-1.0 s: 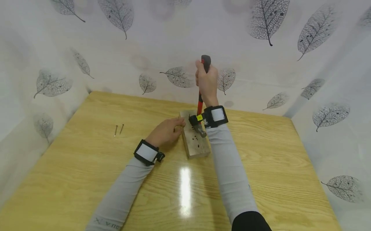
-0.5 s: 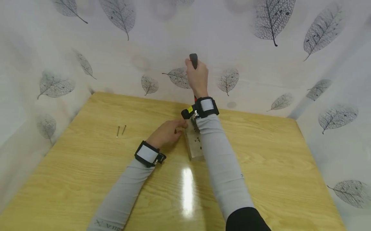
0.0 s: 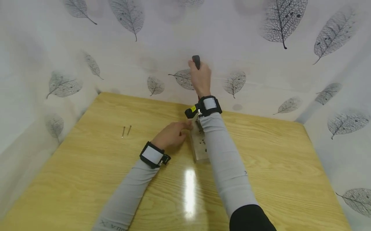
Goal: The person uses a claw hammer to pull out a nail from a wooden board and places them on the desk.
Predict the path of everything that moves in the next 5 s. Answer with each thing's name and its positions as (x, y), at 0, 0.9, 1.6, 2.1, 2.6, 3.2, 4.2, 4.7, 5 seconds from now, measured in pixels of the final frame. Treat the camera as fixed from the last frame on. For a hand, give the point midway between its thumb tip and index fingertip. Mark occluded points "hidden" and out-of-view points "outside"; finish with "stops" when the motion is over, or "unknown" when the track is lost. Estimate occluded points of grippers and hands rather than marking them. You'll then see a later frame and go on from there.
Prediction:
claw hammer with red and black handle: (199, 96) (201, 99) (211, 112) (224, 119) (232, 125) (251, 136) (249, 139) stops
small metal nail: hidden hidden hidden hidden hidden hidden hidden (185, 113) (145, 113)
left hand: (189, 131) (190, 132) (189, 131) (190, 131) (190, 131) (201, 127) (209, 130) (183, 117) (144, 118)
right hand: (190, 66) (196, 63) (217, 80) (243, 101) (260, 108) (289, 118) (286, 121) (284, 120) (280, 118)

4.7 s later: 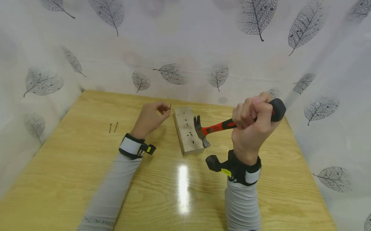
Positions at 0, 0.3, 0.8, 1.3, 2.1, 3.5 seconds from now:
claw hammer with red and black handle: (224, 126) (223, 126) (223, 125) (228, 126) (257, 144) (245, 145)
small metal nail: (170, 107) (131, 110) (121, 125) (123, 127) hidden hidden
left hand: (168, 111) (129, 114) (113, 131) (116, 131) (130, 111) (153, 120)
right hand: (255, 107) (252, 104) (250, 103) (255, 104) (281, 107) (243, 114)

